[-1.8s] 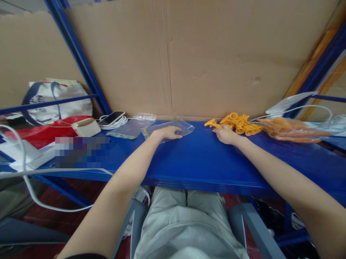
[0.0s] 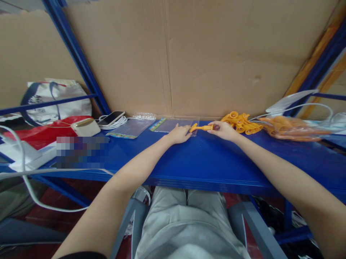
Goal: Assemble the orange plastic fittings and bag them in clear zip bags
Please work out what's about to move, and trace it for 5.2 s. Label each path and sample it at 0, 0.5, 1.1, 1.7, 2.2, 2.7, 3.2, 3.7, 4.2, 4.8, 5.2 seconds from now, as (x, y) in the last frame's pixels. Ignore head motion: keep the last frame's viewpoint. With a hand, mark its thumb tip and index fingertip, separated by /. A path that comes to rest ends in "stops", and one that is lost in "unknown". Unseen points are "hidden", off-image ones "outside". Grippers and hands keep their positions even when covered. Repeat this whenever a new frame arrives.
clear zip bag: (175, 125) (181, 130) (187, 129) (196, 132) (198, 132) (194, 129) (185, 128) stops
orange plastic fitting: (202, 128) (201, 130) (197, 131) (193, 131) (189, 135) (183, 133) (176, 131) stops
orange plastic fitting: hidden hidden hidden hidden (219, 125) (219, 125) (219, 125) (219, 127) (211, 127) (209, 129) (208, 128)
left hand: (191, 133)/(192, 129) (192, 129)/(194, 122) (165, 129)/(168, 124) (177, 130)/(179, 127) (180, 130)/(182, 128) (177, 128)/(178, 121) (170, 127)/(171, 120) (169, 126)/(170, 121) (167, 126)/(169, 120) (168, 125)/(169, 119) (168, 123)/(169, 118)
right hand: (207, 131)/(206, 126) (201, 133)/(201, 128) (203, 135)/(202, 132) (199, 134)/(198, 131) (199, 138)/(196, 134) (204, 130)/(201, 129) (226, 127)/(225, 127) (222, 130)/(223, 128) (216, 128)/(213, 124) (213, 131)/(210, 128) (213, 130)/(211, 127)

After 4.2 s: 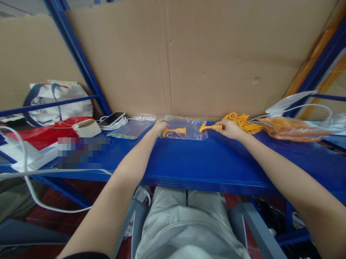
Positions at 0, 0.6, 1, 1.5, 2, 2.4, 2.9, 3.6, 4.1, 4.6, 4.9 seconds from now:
clear zip bag: (184, 128) (184, 128) (185, 126) (187, 133) (188, 134) (190, 135) (195, 135) (199, 136) (198, 135) (198, 136) (196, 134)
orange plastic fitting: (175, 131) (175, 131) (174, 130) (176, 134) (178, 135) (180, 136) (185, 136) (188, 138) stops
orange plastic fitting: (211, 127) (208, 130) (208, 128) (201, 130) (199, 133) (200, 133) (196, 133) (193, 130) (193, 130) (193, 130) (190, 129)
right hand: (216, 128)/(213, 125) (213, 131)/(210, 129) (213, 130)/(211, 127) (206, 133)/(204, 130) (203, 136)/(202, 132) (203, 140)/(201, 136) (200, 137)/(198, 131) (200, 133)/(200, 130) (198, 134)/(201, 138) (197, 137)/(199, 139) (197, 138)/(198, 140)

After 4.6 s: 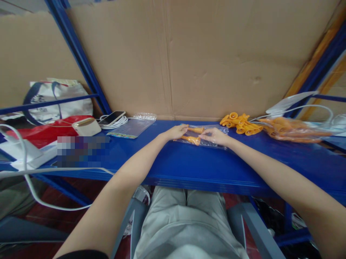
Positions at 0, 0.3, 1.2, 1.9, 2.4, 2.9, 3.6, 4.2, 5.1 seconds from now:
clear zip bag: (198, 136) (196, 134) (185, 130) (184, 129) (183, 129) (184, 129) (184, 129) (185, 129) (189, 132)
orange plastic fitting: (187, 138) (187, 138) (175, 134) (174, 133) (174, 133) (174, 134) (174, 133) (174, 133) (179, 136)
orange plastic fitting: (193, 130) (191, 129) (178, 125) (177, 125) (176, 125) (177, 125) (177, 125) (177, 125) (182, 127)
orange plastic fitting: hidden hidden hidden (230, 120) (223, 122) (222, 123) (211, 131) (208, 132) (205, 130)
right hand: (197, 137)/(199, 139) (197, 138)/(198, 140) (219, 123)/(215, 121) (234, 123)/(234, 118) (225, 122)/(226, 118) (217, 119)/(219, 110) (207, 135)/(206, 122) (216, 128)/(211, 125) (214, 135)/(213, 134)

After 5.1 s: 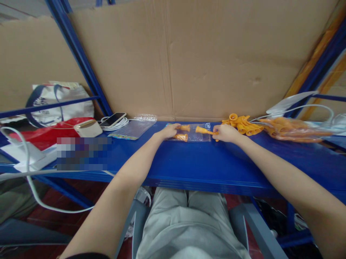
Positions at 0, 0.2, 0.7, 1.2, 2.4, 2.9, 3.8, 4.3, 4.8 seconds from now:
clear zip bag: (189, 133) (190, 135) (191, 136) (192, 137) (197, 135) stops
orange plastic fitting: (180, 137) (180, 139) (179, 141) (181, 141) (185, 141) stops
orange plastic fitting: (183, 128) (185, 130) (185, 132) (185, 133) (189, 133) stops
orange plastic fitting: (205, 131) (204, 131) (204, 132) (203, 132) (196, 130) stops
left hand: (175, 131)/(181, 126) (181, 127)/(183, 127) (182, 126)/(183, 131) (181, 126)/(179, 126) (182, 123)/(184, 125) (185, 124)/(184, 127) (186, 130)/(186, 132) stops
right hand: (214, 135)/(214, 134) (213, 135)/(213, 133) (210, 137)/(212, 135) (210, 136)/(212, 134) (203, 131)/(206, 130) (205, 132)/(206, 130) (197, 138)/(195, 136) (203, 136)/(199, 131) (226, 124)/(220, 123)

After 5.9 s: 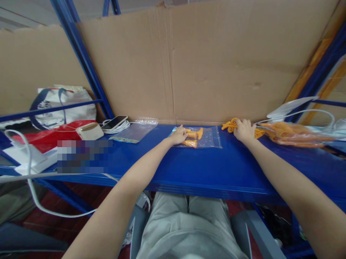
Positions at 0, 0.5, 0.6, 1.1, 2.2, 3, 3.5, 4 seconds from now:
clear zip bag: (197, 137) (198, 137) (197, 137) (196, 137) (189, 135) (191, 136) (194, 136) (196, 137)
orange plastic fitting: (195, 133) (195, 133) (195, 133) (194, 132) (188, 131) (191, 133) (192, 133) hidden
orange plastic fitting: hidden (234, 123) (232, 122) (218, 128) (209, 133) (208, 136) (206, 136) (203, 140)
left hand: (187, 134)/(185, 136) (187, 134)/(185, 136) (187, 134)/(185, 136) (186, 133)/(185, 136) (180, 131)/(179, 132) (183, 133)/(183, 135) (184, 131)/(184, 134) unknown
right hand: (235, 127)/(233, 122) (232, 126)/(230, 119) (232, 123)/(228, 118) (218, 128)/(214, 126) (215, 133)/(210, 127) (212, 136)/(206, 135) (209, 136)/(206, 135) (201, 140)/(201, 142)

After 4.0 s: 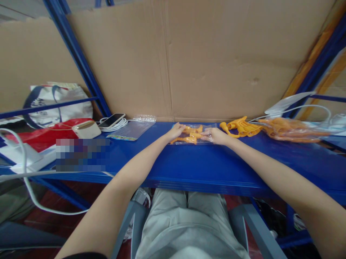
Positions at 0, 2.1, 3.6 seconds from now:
clear zip bag: (194, 134) (184, 131) (194, 134)
orange plastic fitting: (202, 137) (182, 133) hidden
orange plastic fitting: (228, 130) (208, 130) (205, 134)
right hand: (199, 137)/(199, 139) (212, 130)/(209, 131) (204, 136)/(209, 140)

